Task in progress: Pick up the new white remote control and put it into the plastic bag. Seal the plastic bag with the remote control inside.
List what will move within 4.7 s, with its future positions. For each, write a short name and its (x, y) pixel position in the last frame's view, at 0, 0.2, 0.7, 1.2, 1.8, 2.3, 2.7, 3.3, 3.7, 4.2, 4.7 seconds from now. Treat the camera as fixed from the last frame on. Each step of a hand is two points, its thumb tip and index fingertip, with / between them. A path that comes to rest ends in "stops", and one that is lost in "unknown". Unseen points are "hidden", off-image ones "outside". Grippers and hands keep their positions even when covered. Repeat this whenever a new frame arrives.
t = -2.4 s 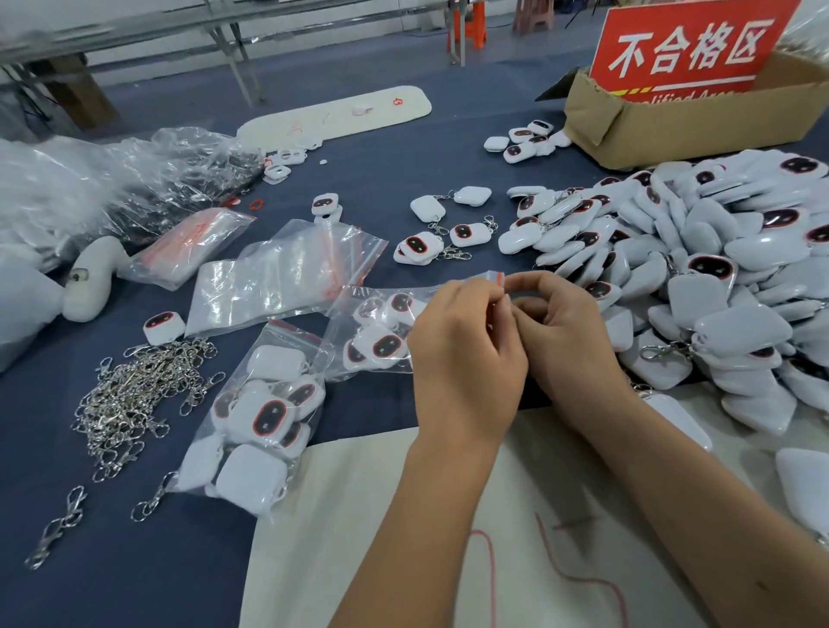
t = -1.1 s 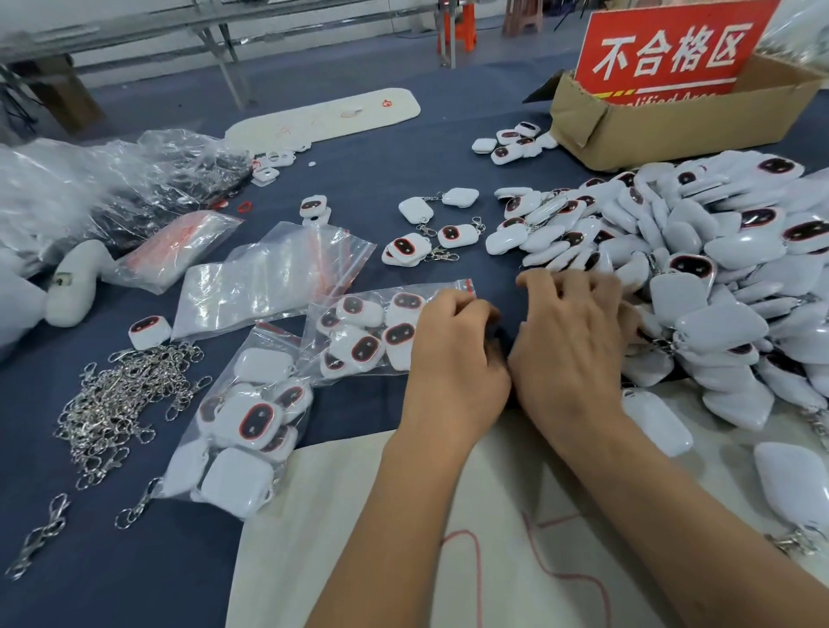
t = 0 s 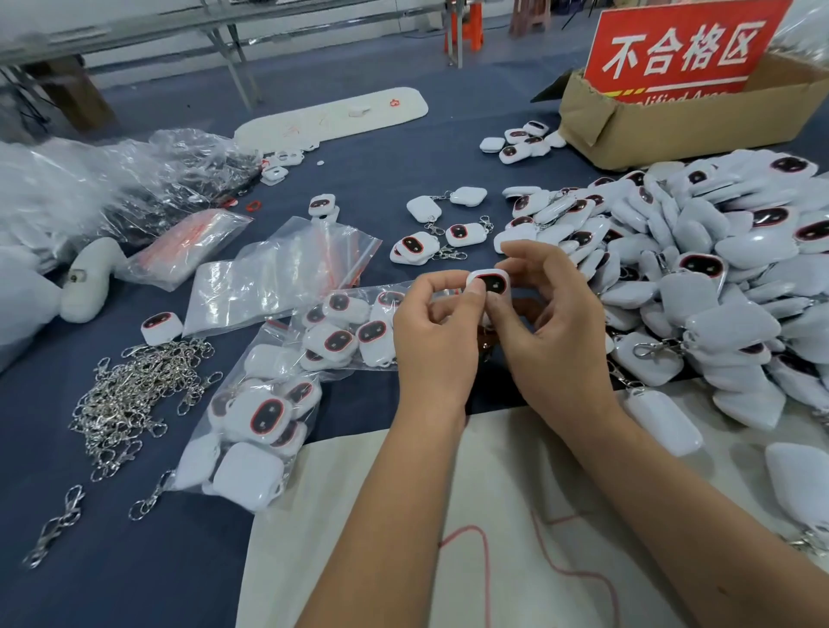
white keychain remote: (488, 287) (486, 291) (478, 301) (480, 304) (478, 300) (470, 285) (496, 273) (473, 307) (492, 297) (466, 318) (461, 302)
left hand: (477, 283)/(475, 285) (477, 283)/(473, 286) (468, 296)/(472, 290) (469, 296)/(473, 289) (488, 316)/(474, 287) (474, 292)/(465, 288) (472, 328)/(441, 303) (447, 308)/(454, 327) (469, 306)/(449, 315) (434, 309)/(447, 320) (428, 294)/(432, 306)
right hand: (496, 291)/(505, 252) (499, 289)/(506, 253) (493, 287)/(474, 284) (487, 293)/(475, 290) (492, 289)/(473, 289) (487, 284)/(474, 288) (517, 270)/(510, 284) (486, 303)/(479, 289) (514, 287)/(507, 277) (480, 314)/(468, 301) (477, 302)/(485, 293)

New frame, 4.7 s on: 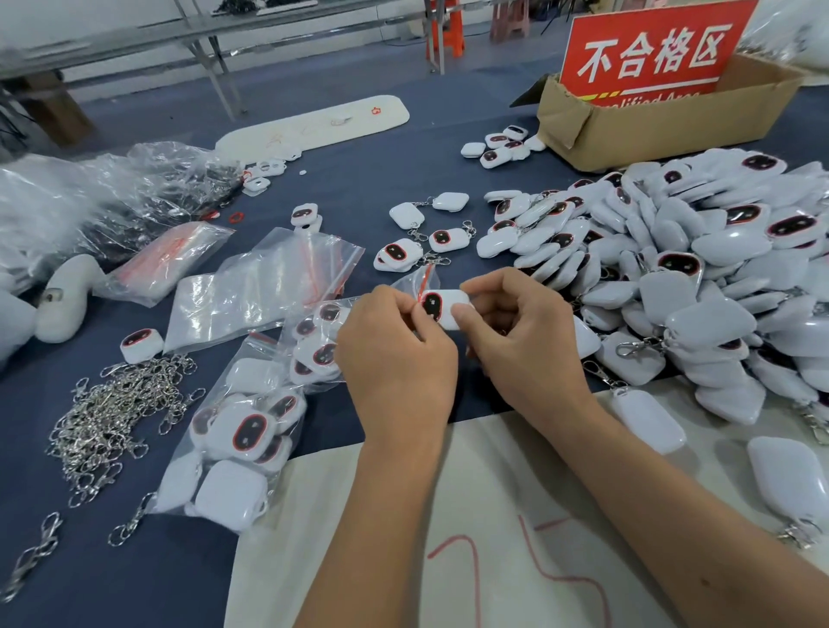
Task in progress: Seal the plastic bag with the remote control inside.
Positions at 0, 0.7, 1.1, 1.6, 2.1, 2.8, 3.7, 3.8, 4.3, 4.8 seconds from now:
white keychain remote: (400, 253) (400, 253) (400, 253) (388, 252) (412, 277) (460, 326) stops
white keychain remote: (392, 264) (392, 264) (392, 264) (414, 267) (435, 270) stops
left hand: (410, 302)/(415, 314) (427, 298)/(433, 304) (420, 298)/(429, 305) (412, 325)/(405, 327) (414, 307)/(417, 305) (446, 304)/(444, 305) (444, 316)/(446, 305) (444, 317)/(445, 307) (441, 319)/(446, 306) (437, 317)/(449, 307)
right hand: (460, 308)/(468, 298) (437, 346)/(396, 318) (485, 329)/(440, 309) (417, 294)/(369, 255) (465, 299)/(430, 255) (447, 325)/(442, 310) (463, 309)/(443, 299) (463, 309)/(444, 301) (464, 308)/(443, 299) (463, 308)/(446, 307)

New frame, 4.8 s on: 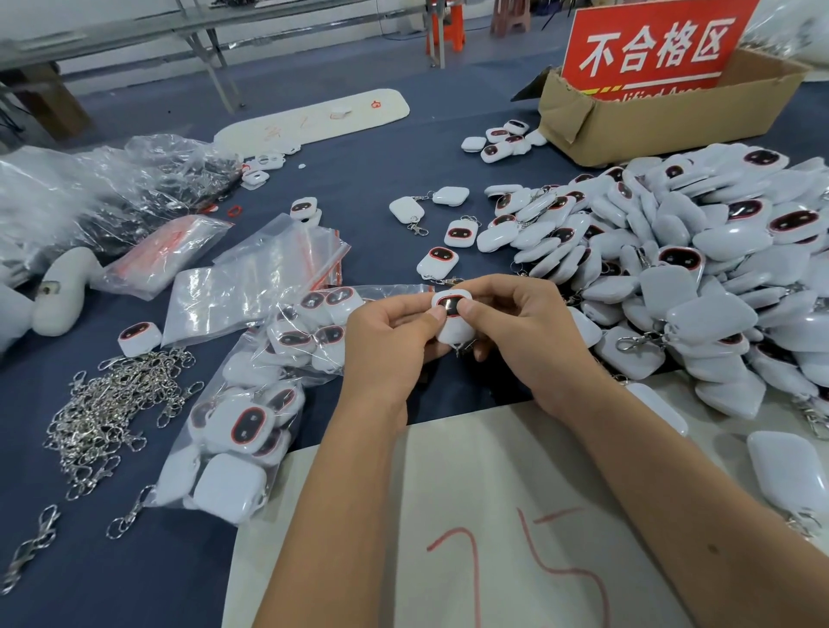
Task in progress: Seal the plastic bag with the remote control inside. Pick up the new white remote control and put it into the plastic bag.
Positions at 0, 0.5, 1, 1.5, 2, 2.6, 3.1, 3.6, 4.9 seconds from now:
white keychain remote: (455, 316) (466, 316) (450, 307) (446, 307) (442, 292) (451, 300) (463, 278) (453, 294) hidden
left hand: (437, 311)/(449, 301) (437, 317)/(462, 306) (465, 325)/(451, 301) (460, 324)/(446, 303) (437, 289)/(437, 293) (426, 298)/(444, 302) (440, 308)/(417, 304) (393, 324)/(413, 332) (414, 285)/(421, 297)
right hand: (463, 302)/(446, 301) (469, 304)/(466, 313) (461, 299)/(447, 293) (460, 299)/(445, 289) (447, 299)/(436, 309) (451, 299)/(449, 273) (475, 279)/(468, 266) (473, 287)/(457, 278) (441, 319)/(403, 296)

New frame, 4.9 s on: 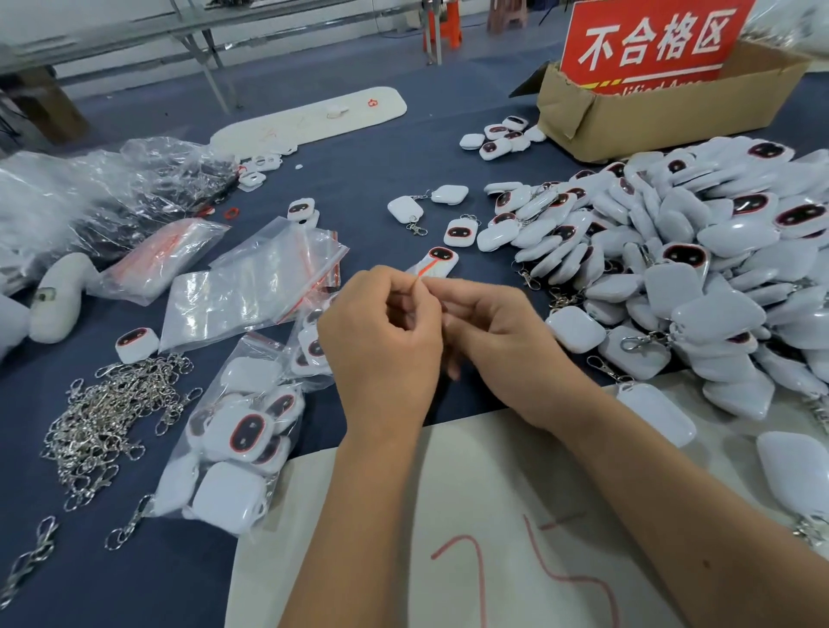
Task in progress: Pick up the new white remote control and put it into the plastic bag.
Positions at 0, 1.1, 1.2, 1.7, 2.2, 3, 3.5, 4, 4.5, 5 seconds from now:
clear zip bag of remotes: (315, 337) (330, 325) (324, 327) stops
white keychain remote: (437, 262) (448, 290) (449, 292) (445, 307) (452, 310) (454, 307) (460, 312) (452, 306) stops
left hand: (414, 287)/(421, 299) (414, 318)/(428, 330) (406, 319)/(416, 328) (437, 292)/(430, 288) (442, 296)/(435, 284) (439, 304)/(441, 292) (454, 312)/(452, 299) (452, 317)/(447, 303) (447, 305)/(434, 286) (430, 307)/(453, 309)
right hand: (442, 321)/(402, 298) (433, 303)/(420, 286) (446, 305)/(437, 289) (436, 341)/(441, 261) (460, 298)/(445, 299) (461, 297)/(448, 297) (462, 297)/(456, 305) (478, 272)/(447, 303) (468, 299)/(460, 270) (466, 287)/(453, 292)

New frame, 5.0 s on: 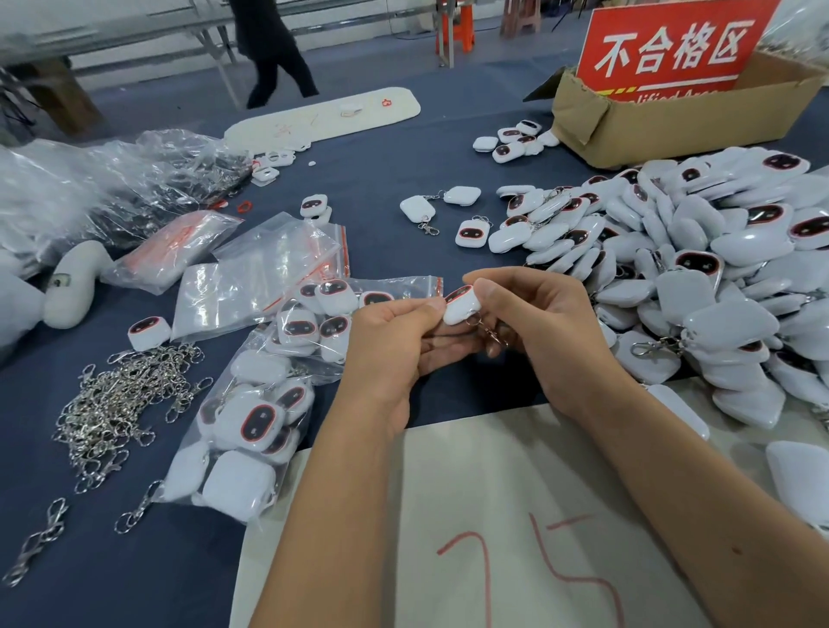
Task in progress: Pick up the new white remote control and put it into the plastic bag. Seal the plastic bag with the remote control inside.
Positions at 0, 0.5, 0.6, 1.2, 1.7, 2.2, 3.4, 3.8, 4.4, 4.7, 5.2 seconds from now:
white keychain remote: (461, 306) (455, 296) (453, 298) (450, 303) (456, 294) (458, 294) (473, 285) (584, 140) hidden hidden hidden
white keychain remote: (473, 233) (473, 233) (473, 233) (473, 233) (473, 233) (473, 233) (473, 233) (473, 233) (480, 237) (483, 239) (469, 263)
left hand: (442, 306)/(464, 309) (457, 307)/(450, 269) (459, 299)/(447, 271) (457, 304)/(448, 279) (460, 320)/(457, 279) (461, 315)/(457, 288) (481, 301)/(474, 277) (564, 140)/(571, 158) (480, 200)/(493, 192) (462, 256)/(473, 263) (471, 271)/(472, 243)
right hand: (479, 287)/(466, 291) (469, 306)/(462, 273) (466, 309)/(459, 276) (463, 313)/(457, 280) (474, 305)/(462, 275) (477, 300)/(466, 270) (484, 286)/(475, 266) (589, 149)/(591, 148) (570, 153)/(561, 144) (506, 256)/(499, 246) (485, 260)/(461, 219)

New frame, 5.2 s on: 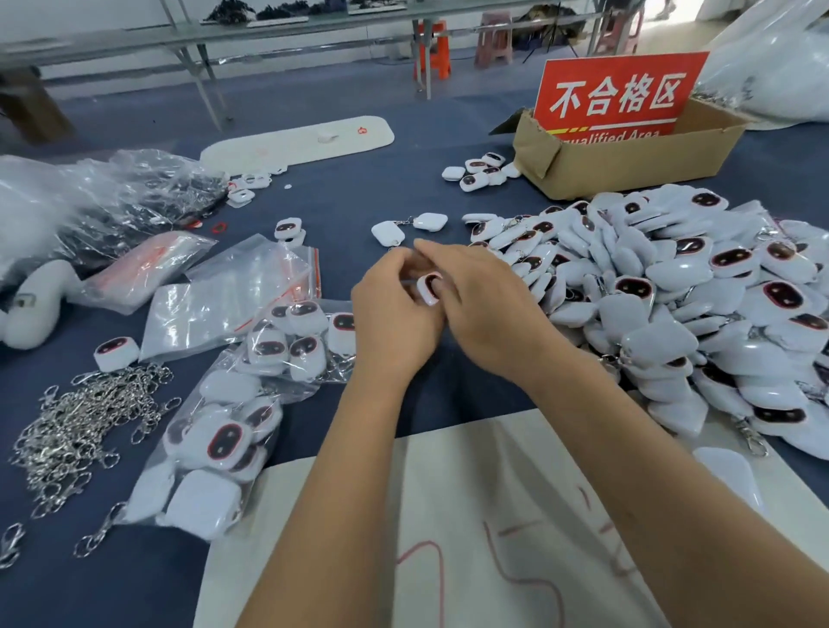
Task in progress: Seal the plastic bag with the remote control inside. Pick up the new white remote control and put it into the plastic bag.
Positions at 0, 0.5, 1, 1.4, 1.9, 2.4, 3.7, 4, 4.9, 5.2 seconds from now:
clear zip bag of remotes: (304, 343) (304, 343) (304, 343) (304, 343) (304, 343) (304, 343) (298, 338) (309, 335) (310, 343) (325, 345)
white keychain remote: (430, 289) (419, 340) (414, 339) (415, 341) (418, 339) (413, 335) (433, 289) (420, 307) hidden hidden
left hand: (434, 295)/(435, 269) (405, 336)/(410, 324) (408, 336)/(413, 329) (408, 337)/(411, 330) (422, 347)/(414, 331) (419, 349)/(411, 323) (371, 338)/(383, 353) (376, 328)/(389, 336) (402, 321)/(407, 332) (425, 333)/(426, 339)
right hand: (447, 285)/(425, 246) (429, 324)/(416, 319) (429, 328)/(410, 317) (428, 327)/(410, 323) (426, 327)/(413, 327) (424, 325)/(410, 323) (448, 290)/(441, 291) (431, 308)/(435, 311) (417, 353)/(404, 363) (470, 328)/(447, 316)

